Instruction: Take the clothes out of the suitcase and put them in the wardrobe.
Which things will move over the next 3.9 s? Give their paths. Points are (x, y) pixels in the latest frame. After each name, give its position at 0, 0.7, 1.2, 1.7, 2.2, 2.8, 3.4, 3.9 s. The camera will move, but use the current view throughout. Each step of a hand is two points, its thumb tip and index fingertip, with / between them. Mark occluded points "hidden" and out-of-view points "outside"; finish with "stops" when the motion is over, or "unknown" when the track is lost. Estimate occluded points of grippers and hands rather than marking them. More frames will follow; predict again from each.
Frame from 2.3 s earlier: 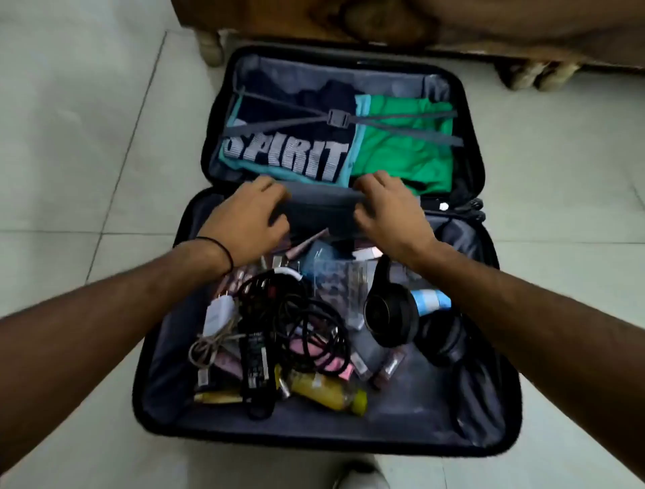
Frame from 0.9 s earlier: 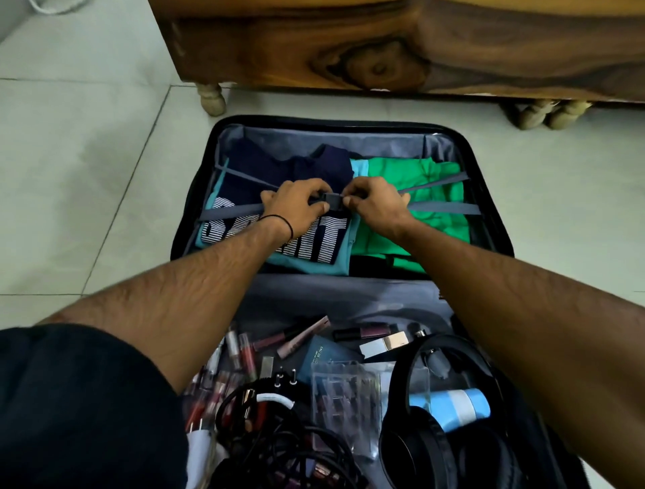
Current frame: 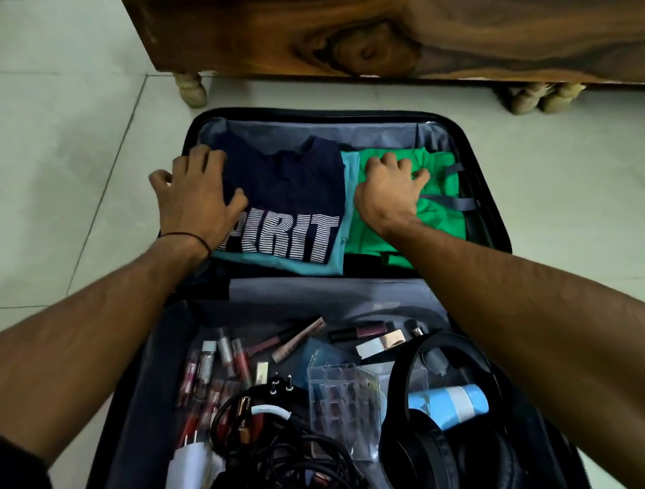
folded navy SPIRIT shirt and teal shirt stack: (280, 205) (259, 207) (261, 145) hidden hidden hidden hidden hidden
left hand: (239, 188)/(222, 159) (202, 200)/(201, 201) (211, 179)/(199, 178) unknown
right hand: (367, 183)/(372, 167) (286, 201)/(311, 178) (299, 155)/(295, 104) unknown

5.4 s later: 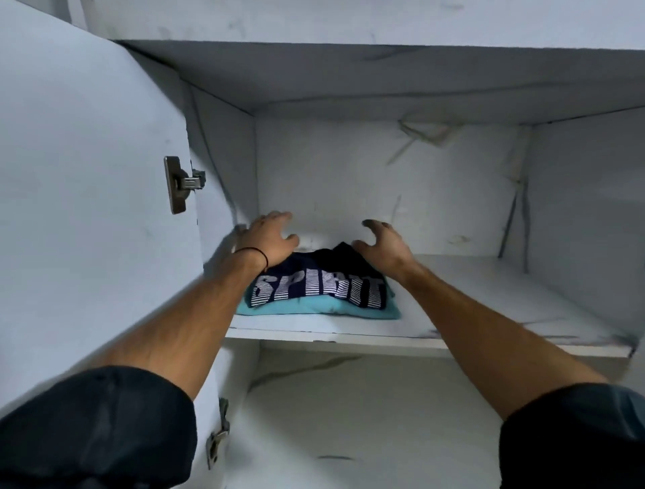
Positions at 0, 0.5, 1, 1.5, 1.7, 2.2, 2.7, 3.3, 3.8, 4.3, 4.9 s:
folded navy SPIRIT shirt and teal shirt stack: (317, 284) (311, 280) (303, 279) (284, 281) stops
left hand: (298, 235)/(292, 212) (299, 264)/(292, 253) (288, 265)/(284, 259) (270, 279)/(274, 271) (253, 380)/(274, 373) unknown
right hand: (352, 240)/(363, 220) (315, 267)/(325, 260) (302, 268)/(313, 258) (346, 289)/(343, 273) (321, 364)/(309, 364) unknown

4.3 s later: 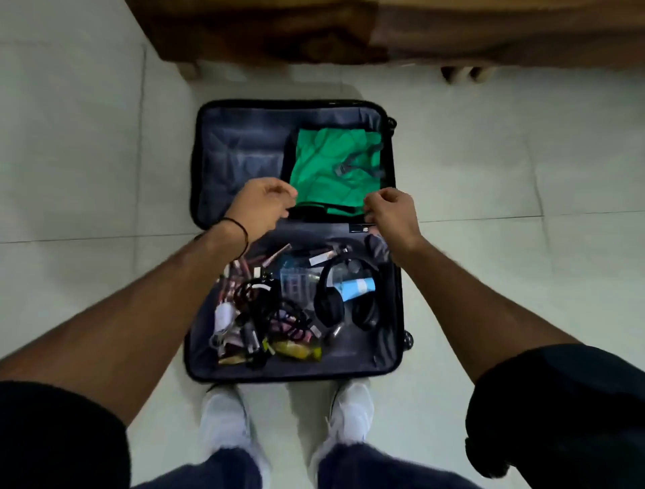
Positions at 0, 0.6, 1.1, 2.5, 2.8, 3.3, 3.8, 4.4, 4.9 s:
folded green and black clothes stack: (336, 171) (330, 171) (331, 171) (319, 130) hidden hidden hidden hidden hidden
left hand: (290, 197)/(297, 199) (309, 162)/(297, 164) (316, 176)/(312, 170) (268, 125)/(273, 107) unknown
right hand: (367, 201)/(364, 206) (351, 168)/(375, 170) (347, 168)/(373, 170) (378, 145)/(372, 122) unknown

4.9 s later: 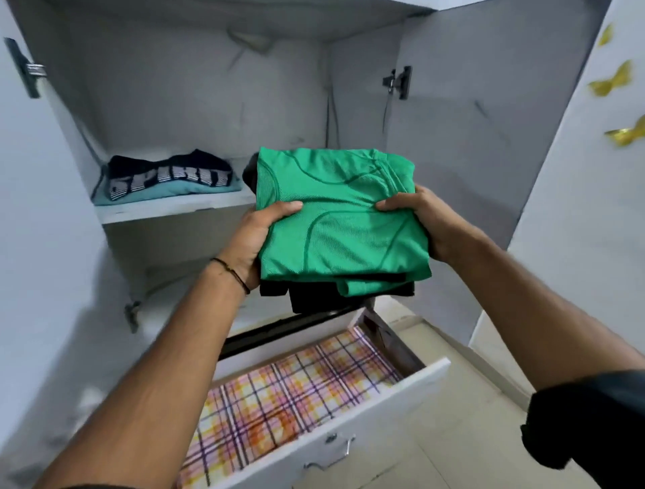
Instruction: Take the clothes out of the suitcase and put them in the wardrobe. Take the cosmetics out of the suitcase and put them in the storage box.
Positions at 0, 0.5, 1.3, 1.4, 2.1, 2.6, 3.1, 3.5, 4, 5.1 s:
folded green and black clothes stack: (340, 222) (320, 153) (311, 165) (311, 165) (310, 162) (310, 162) hidden hidden hidden hidden
left hand: (301, 208)/(307, 202) (300, 134)/(299, 139) (309, 155)/(296, 153) (309, 156)/(294, 154) (298, 156)/(295, 153) (245, 327)/(258, 319) unknown
right hand: (378, 210)/(371, 192) (340, 137)/(333, 134) (314, 151)/(314, 147) (318, 154)/(318, 151) (336, 151)/(330, 151) (289, 295)/(276, 299) unknown

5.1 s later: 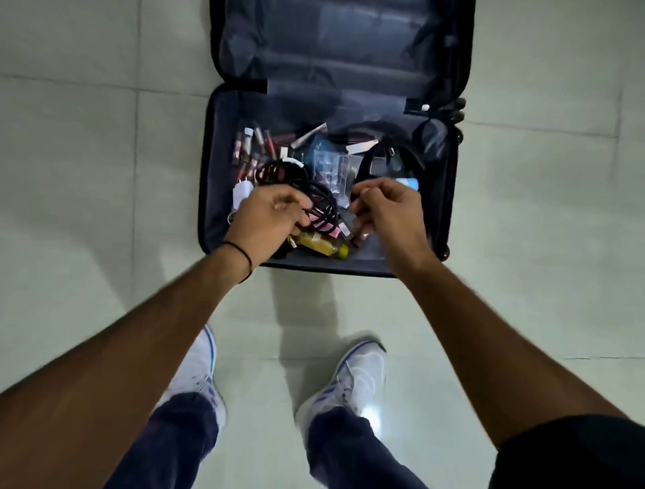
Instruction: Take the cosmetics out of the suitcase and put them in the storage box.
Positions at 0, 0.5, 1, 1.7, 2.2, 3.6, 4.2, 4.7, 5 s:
clear plastic storage box: (334, 173) (334, 173) (343, 170) (380, 137) (456, 154) (419, 179) (445, 204) (439, 219) (434, 221)
black headphones: (388, 171) (388, 171) (383, 227) (328, 254) stops
left hand: (294, 208)/(311, 208) (342, 161)/(343, 145) (341, 156)/(339, 156) (366, 127)/(367, 126) (375, 130)/(388, 95) (346, 131)/(358, 119) (413, 161)/(409, 147) (413, 164)/(399, 155) (411, 160)/(404, 151)
right hand: (369, 197)/(354, 195) (362, 149)/(368, 154) (392, 174)/(391, 181) (391, 120)/(379, 126) (473, 147)/(462, 144) (428, 149)/(417, 152) (447, 187)/(441, 190) (447, 204)/(440, 205) (446, 194)/(445, 202)

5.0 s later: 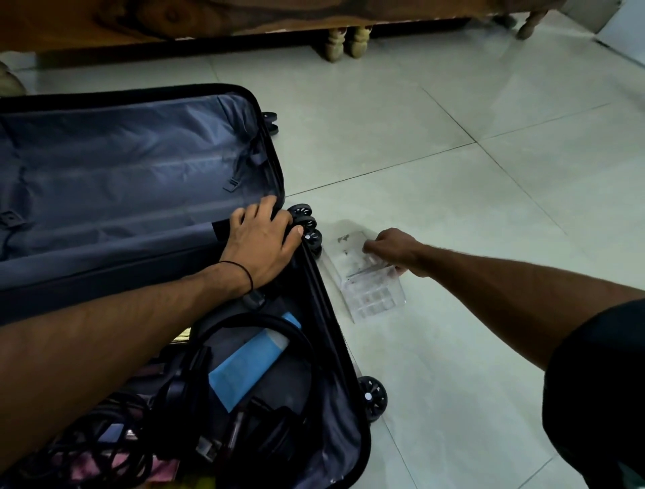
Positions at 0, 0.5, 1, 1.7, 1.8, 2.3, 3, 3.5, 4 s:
clear plastic storage box: (365, 277) (253, 321) stops
black laptop charger with coiled cable: (91, 444) (91, 444) (91, 444) (67, 458) (59, 463) (96, 448) outside outside outside
left hand: (297, 225)/(287, 222) (222, 269)/(228, 257) (125, 354)/(139, 342) (70, 320)/(83, 353) (47, 301)/(68, 331) (6, 396)/outside outside (2, 387)/outside outside
right hand: (366, 248)/(373, 258) (278, 244)/(288, 250) (183, 341)/(195, 345) (98, 351)/(119, 369) (59, 370)/(95, 380) (157, 349)/(148, 367) (66, 377)/(99, 380) (27, 339)/(34, 340) (1, 343)/(39, 327)

